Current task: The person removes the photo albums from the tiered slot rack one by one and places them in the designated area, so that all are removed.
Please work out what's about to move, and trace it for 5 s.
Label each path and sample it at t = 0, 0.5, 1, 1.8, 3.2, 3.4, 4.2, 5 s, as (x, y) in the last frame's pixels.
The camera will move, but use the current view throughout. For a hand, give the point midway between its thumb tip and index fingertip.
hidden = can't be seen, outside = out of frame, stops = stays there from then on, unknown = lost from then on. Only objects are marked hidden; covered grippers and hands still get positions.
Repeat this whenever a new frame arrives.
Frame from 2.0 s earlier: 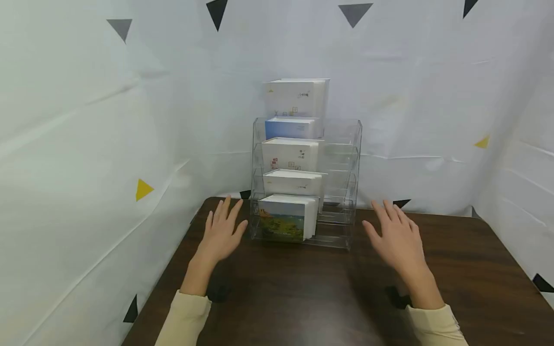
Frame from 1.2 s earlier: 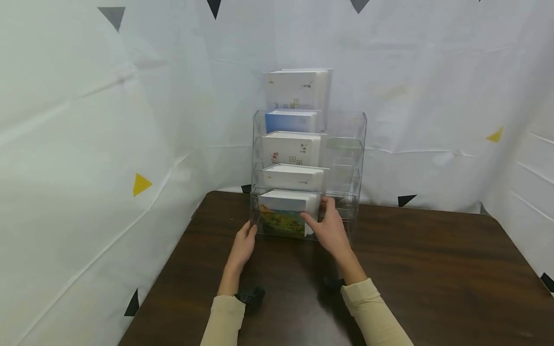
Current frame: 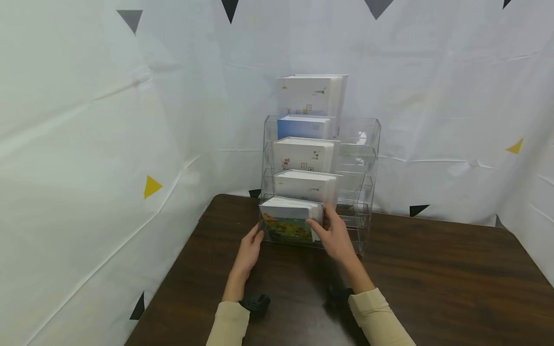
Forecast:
green landscape painting photo album: (291, 221) (298, 215) (341, 212) (416, 234) (399, 231) (397, 231) (390, 235) (390, 235)
right hand: (310, 212) (321, 211) (365, 213) (441, 211) (414, 215) unknown

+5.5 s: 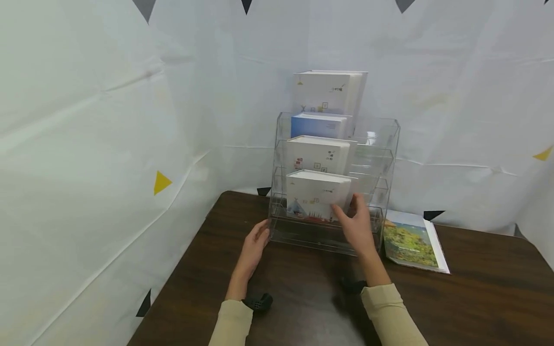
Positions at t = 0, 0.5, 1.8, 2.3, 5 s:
white photo album with blue tent illustration: (319, 197) (319, 197) (325, 192) (387, 203) (480, 251)
right hand: (338, 195) (336, 199) (346, 201) (412, 214) (477, 215)

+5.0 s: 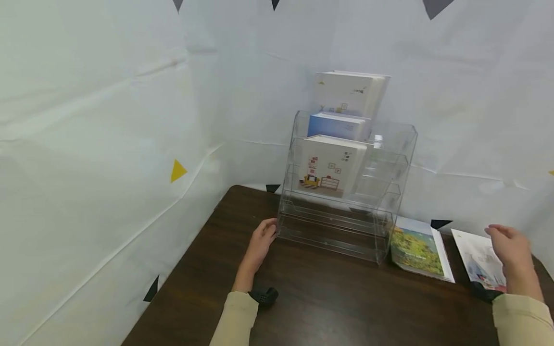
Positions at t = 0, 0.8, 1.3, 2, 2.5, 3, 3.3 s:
right hand: (486, 226) (398, 184) (352, 184) (357, 174) (350, 175) (348, 172) (351, 166)

